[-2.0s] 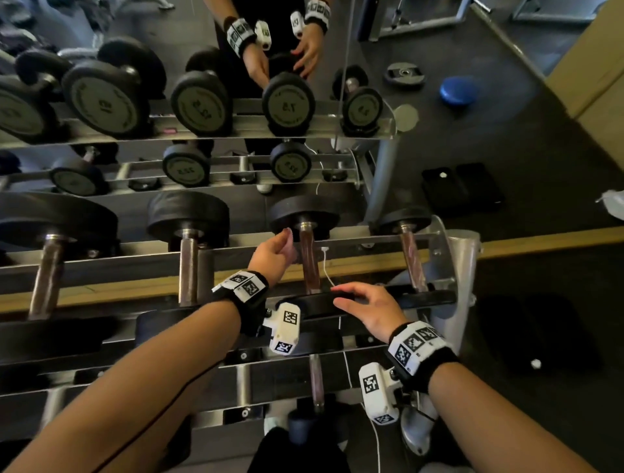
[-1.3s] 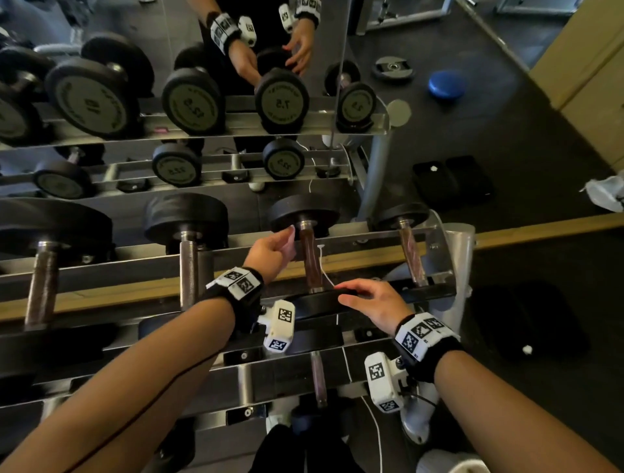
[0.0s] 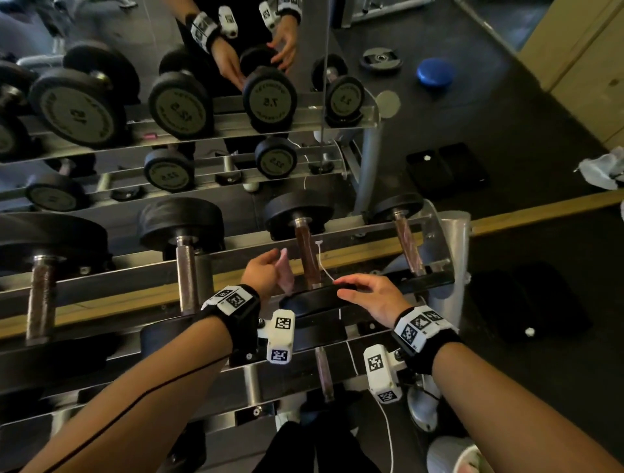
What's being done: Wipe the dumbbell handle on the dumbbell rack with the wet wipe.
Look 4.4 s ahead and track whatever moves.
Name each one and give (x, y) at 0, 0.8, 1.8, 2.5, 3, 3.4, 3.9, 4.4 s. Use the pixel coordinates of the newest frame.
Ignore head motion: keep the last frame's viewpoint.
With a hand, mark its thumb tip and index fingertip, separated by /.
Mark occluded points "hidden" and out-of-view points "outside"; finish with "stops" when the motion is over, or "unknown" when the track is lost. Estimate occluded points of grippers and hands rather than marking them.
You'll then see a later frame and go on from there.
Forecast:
pink wet wipe: (285, 271) (299, 276) (290, 267) (297, 259) (290, 247) (295, 270) (300, 257) (300, 239)
left hand: (281, 264)/(280, 253) (294, 279)/(300, 263) (280, 272)/(282, 248) (295, 253)/(302, 242) (288, 256)/(291, 234) (288, 277)/(300, 251) (292, 268)/(307, 239) (301, 244)/(306, 232)

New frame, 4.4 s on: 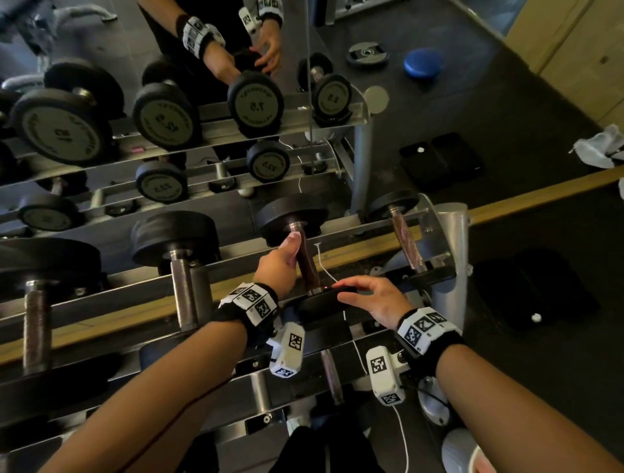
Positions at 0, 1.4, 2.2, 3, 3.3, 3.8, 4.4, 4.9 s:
pink wet wipe: (295, 244) (327, 264) (316, 238) (317, 256) (324, 245) (315, 276) (318, 283) (323, 277)
left hand: (297, 250)/(301, 237) (308, 272)/(294, 247) (304, 298)/(298, 296) (304, 297)/(297, 301) stops
right hand: (336, 298)/(333, 288) (336, 264)/(335, 250) (314, 232)/(307, 237) (315, 264)/(301, 260) (328, 245)/(310, 237) (320, 276)/(317, 287) (327, 280)/(323, 290) (326, 282)/(320, 292)

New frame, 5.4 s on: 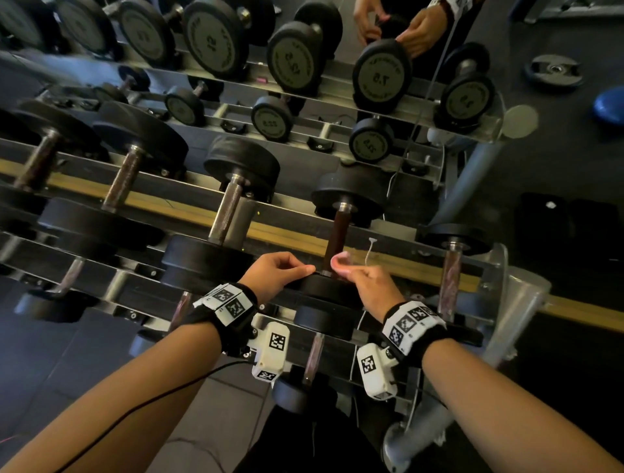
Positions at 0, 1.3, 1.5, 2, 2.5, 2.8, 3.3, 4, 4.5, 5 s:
pink wet wipe: (341, 261) (353, 230) (348, 247) (374, 247) (352, 244) (350, 244) (354, 242) (353, 250) (350, 257) (346, 268)
right hand: (337, 264)/(329, 276) (352, 223)/(344, 221) (343, 237)/(336, 240) (387, 238)/(377, 236) (353, 242)/(348, 225) (352, 238)/(347, 226) (355, 243)/(350, 223) (354, 262)/(348, 228) (350, 258)/(352, 228) (350, 269)/(347, 240)

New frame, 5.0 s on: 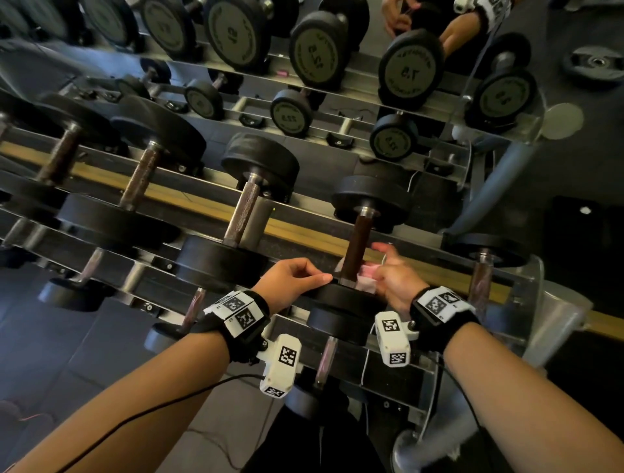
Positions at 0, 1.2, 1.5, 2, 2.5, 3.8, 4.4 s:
pink wet wipe: (366, 276) (374, 248) (378, 281) (366, 271) (385, 264) (339, 250) (335, 256)
left hand: (331, 280)/(323, 283) (328, 280)/(321, 283) (328, 281)/(321, 283) (328, 279)/(321, 283) (326, 279)/(323, 278) (343, 241)/(354, 239) (345, 241)/(353, 253)
right hand: (370, 277)/(367, 246) (374, 244)/(378, 234) (387, 275)/(379, 265) (375, 276)/(365, 269) (395, 263)/(386, 253) (364, 299)/(356, 288) (368, 300)/(358, 287)

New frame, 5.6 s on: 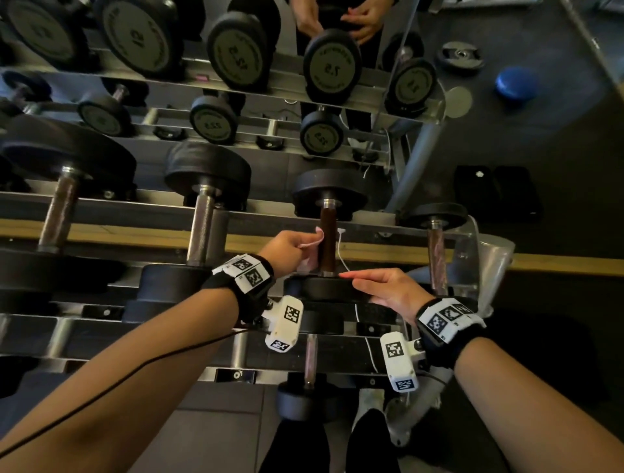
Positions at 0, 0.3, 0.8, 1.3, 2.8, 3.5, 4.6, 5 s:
pink wet wipe: (311, 252) (309, 264) (390, 257) (466, 276) (450, 246) (453, 248) (461, 245) (473, 280)
left hand: (315, 245)/(328, 244) (311, 265)/(327, 259) (386, 265)/(395, 225) (456, 285)/(442, 256) (451, 298)/(444, 284) (443, 301)/(442, 294) (443, 313)/(439, 295) (439, 313)/(442, 292)
right hand: (354, 283)/(342, 274) (352, 283)/(341, 275) (410, 248)/(401, 236) (475, 265)/(482, 264) (452, 247)/(442, 235) (454, 257)/(442, 250) (469, 240)/(456, 235) (468, 272)/(467, 276)

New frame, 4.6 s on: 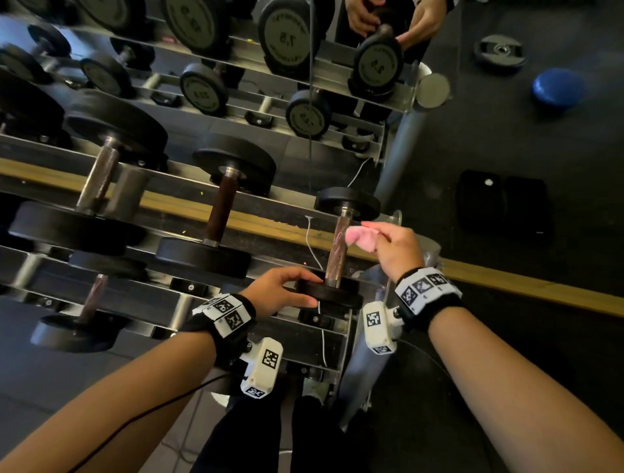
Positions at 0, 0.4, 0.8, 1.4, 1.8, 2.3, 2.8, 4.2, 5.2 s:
pink wet wipe: (362, 237) (352, 273) (353, 242) (331, 234) (327, 255) (324, 267) (323, 271) (331, 235) (364, 248)
left hand: (316, 303)/(321, 284) (312, 302)/(320, 281) (313, 302)/(319, 279) (307, 296)/(312, 282) (308, 292)/(311, 281) (309, 292)/(312, 280) (309, 288)/(306, 282) (306, 289)/(306, 281) (308, 288)/(310, 279)
right hand: (370, 233)/(359, 225) (354, 265)/(342, 267) (360, 241)/(350, 233) (345, 243)/(323, 231) (336, 269)/(320, 258) (337, 284)/(316, 276) (337, 275)/(314, 272) (351, 242)/(324, 237) (367, 240)/(361, 233)

